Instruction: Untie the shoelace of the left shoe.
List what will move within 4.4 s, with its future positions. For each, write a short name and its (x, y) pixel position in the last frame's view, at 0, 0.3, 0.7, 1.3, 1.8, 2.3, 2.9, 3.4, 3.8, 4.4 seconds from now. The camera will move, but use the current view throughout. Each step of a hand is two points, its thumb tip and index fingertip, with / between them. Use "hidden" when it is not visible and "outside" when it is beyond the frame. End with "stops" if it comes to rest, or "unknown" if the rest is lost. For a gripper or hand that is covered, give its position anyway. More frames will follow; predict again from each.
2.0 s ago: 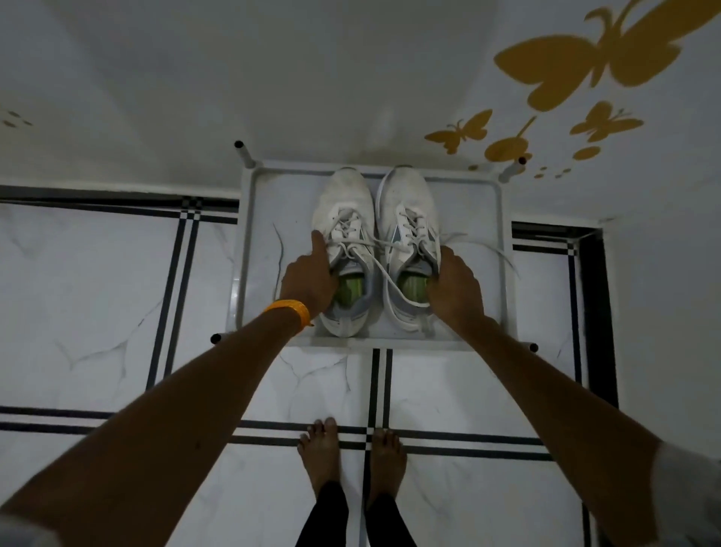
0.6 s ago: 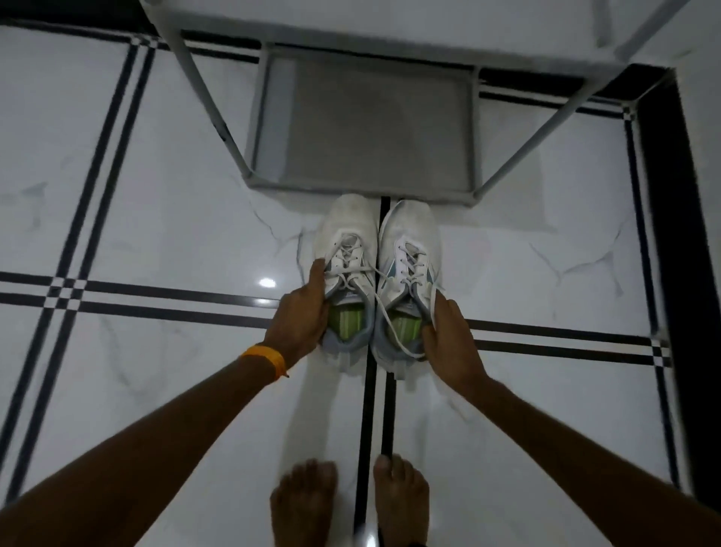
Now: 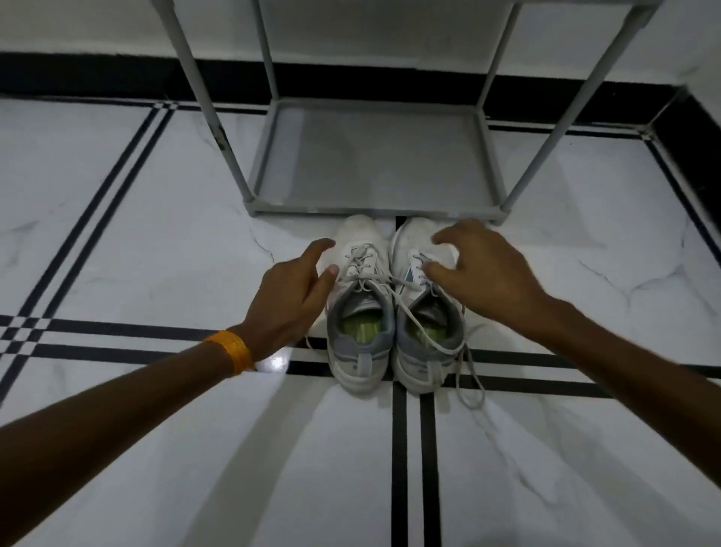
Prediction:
white sneaker with laces: (359, 302) (360, 308) (358, 309) (356, 312) (348, 322) (352, 332) (357, 322) (359, 320) (356, 327) (357, 330)
left hand: (335, 264)/(335, 241) (342, 281)/(341, 282) (340, 281)/(332, 291) (357, 298)/(334, 301) (340, 261)/(337, 280) (301, 164)/(304, 207) (310, 197)/(307, 173) (351, 282)/(341, 291) (342, 154)/(358, 175) (413, 208)/(389, 204)
right hand: (419, 265)/(433, 241) (390, 291)/(392, 300) (377, 286)/(391, 296) (371, 297)/(392, 305) (398, 247)/(414, 257) (388, 206)/(415, 222) (401, 252)/(435, 271) (392, 245)/(422, 267) (383, 216)/(399, 242) (406, 167)/(411, 186)

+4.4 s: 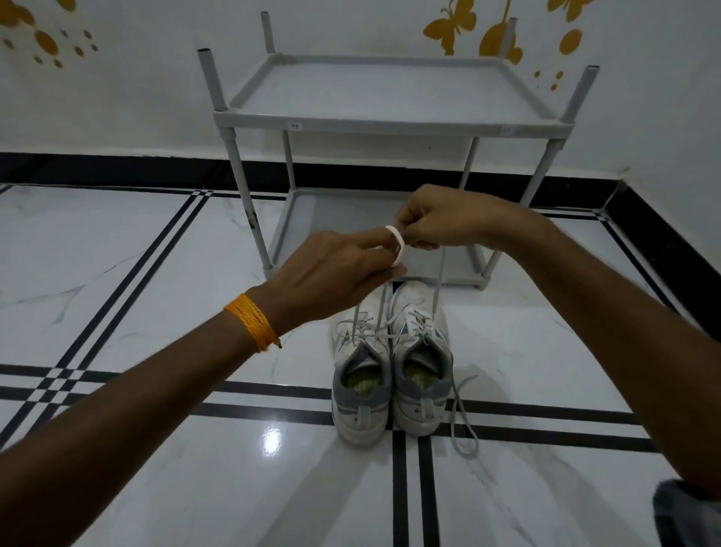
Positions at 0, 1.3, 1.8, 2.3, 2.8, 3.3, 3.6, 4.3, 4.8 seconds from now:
left hand: (402, 269)/(385, 267) (356, 259)/(358, 261) (357, 259)/(354, 274) (354, 252)/(346, 278) (369, 267)/(356, 294) (367, 262)/(364, 290) (360, 256)/(353, 282) (364, 265)/(351, 286) (354, 271)/(351, 273)
right hand: (397, 242)/(401, 255) (363, 289)/(364, 297) (386, 277)/(373, 286) (383, 289)/(367, 289) (369, 295)/(358, 286) (375, 254)/(368, 254) (380, 274)/(389, 261) (368, 285)/(362, 284) (399, 270)/(394, 280)

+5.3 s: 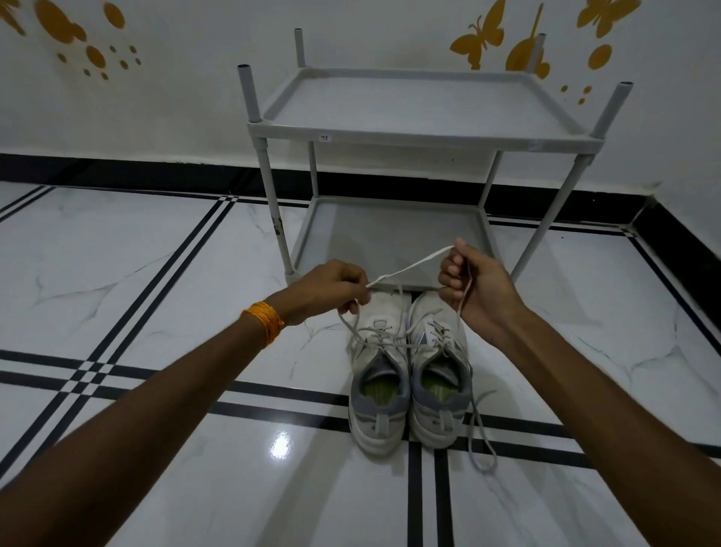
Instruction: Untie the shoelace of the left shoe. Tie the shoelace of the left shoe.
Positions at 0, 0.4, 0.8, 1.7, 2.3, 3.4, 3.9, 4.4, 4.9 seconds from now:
left hand: (366, 296)/(366, 302) (354, 262)/(358, 274) (289, 322)/(283, 322) (370, 347)/(356, 345) (343, 369)/(355, 351) (372, 306)/(379, 299) (378, 313)/(382, 310) (388, 324)/(390, 322) (394, 326)/(391, 325)
right hand: (454, 242)/(459, 263) (461, 245)/(469, 268) (531, 313)/(548, 325) (402, 353)/(401, 357) (416, 357)/(415, 365) (397, 311)/(386, 302) (396, 322)/(384, 313) (390, 332)/(381, 319) (390, 336)/(377, 320)

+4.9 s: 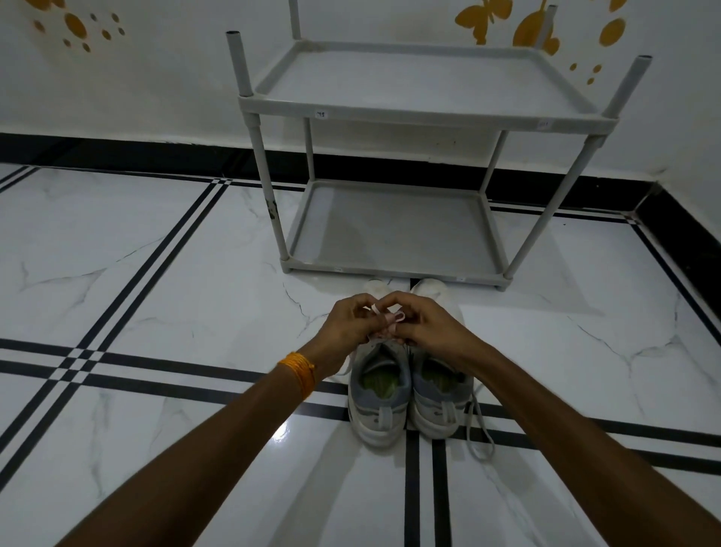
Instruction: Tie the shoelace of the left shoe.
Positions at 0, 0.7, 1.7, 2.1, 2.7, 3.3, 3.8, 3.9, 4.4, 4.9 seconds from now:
left hand: (393, 314)/(390, 313) (391, 325)/(388, 318) (374, 316)/(382, 322) (327, 334)/(324, 325) (321, 336)/(313, 331) (362, 337)/(356, 341) (356, 339)/(345, 351) (355, 339)/(345, 351) (370, 336)/(361, 341) (353, 319)/(345, 333)
right hand: (389, 325)/(376, 308) (394, 319)/(391, 319) (384, 324)/(385, 315) (440, 352)/(444, 347) (453, 359)/(451, 353) (390, 352)/(391, 343) (411, 352)/(416, 362) (433, 365)/(441, 374) (396, 360)/(401, 349) (376, 330)/(390, 364)

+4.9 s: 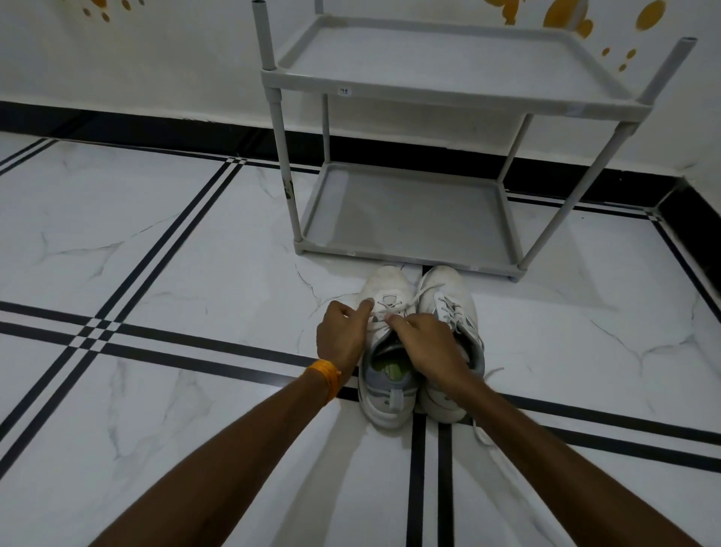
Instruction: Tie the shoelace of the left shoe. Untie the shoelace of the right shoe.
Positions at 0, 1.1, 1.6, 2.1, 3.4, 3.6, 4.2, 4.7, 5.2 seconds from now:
white sneaker with laces: (388, 347) (331, 348) (335, 360) stops
white sneaker with laces: (451, 337) (451, 337) (451, 337) (457, 342) (439, 368) (447, 376) (448, 371) (458, 372) (450, 371)
left hand: (366, 302)/(357, 315) (272, 301)/(272, 293) (358, 293)/(358, 283) (436, 323)/(434, 340) (403, 320)/(380, 337) (414, 276)/(392, 298) (458, 254)/(439, 276) (448, 305)/(442, 275) (456, 270)/(446, 276)
right hand: (389, 313)/(402, 347) (320, 322)/(318, 344) (439, 302)/(432, 292) (460, 326)/(474, 347) (429, 359)/(452, 366) (452, 288)/(475, 313) (464, 284)/(451, 269) (464, 215)/(462, 232) (468, 261)/(464, 260)

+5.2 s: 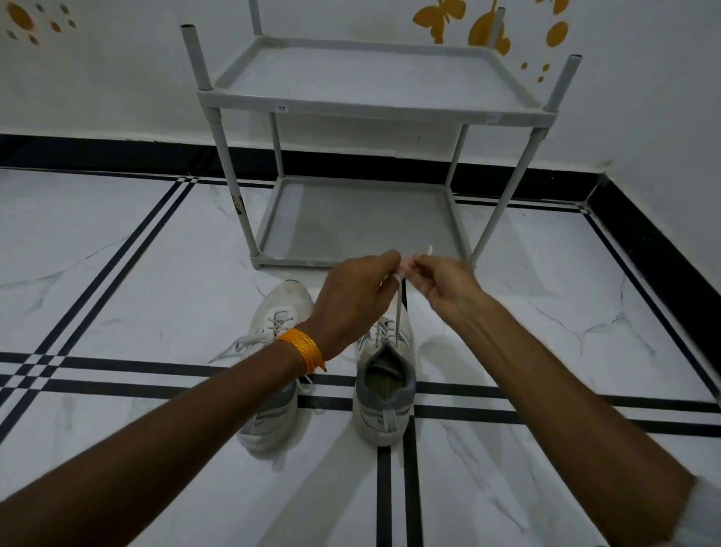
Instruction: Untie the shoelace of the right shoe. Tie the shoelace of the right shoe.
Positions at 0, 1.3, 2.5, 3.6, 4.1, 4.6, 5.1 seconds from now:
left hand: (400, 271)/(391, 277) (370, 337)/(371, 338) (352, 347)/(349, 350) (379, 321)/(383, 313) (385, 322)/(381, 316) (385, 330)/(382, 327) (382, 337)/(387, 333)
right hand: (413, 262)/(409, 261) (392, 357)/(396, 353) (386, 335)/(379, 330) (383, 331)/(376, 317) (386, 338)/(376, 319) (382, 341)/(370, 323) (386, 343)/(385, 325)

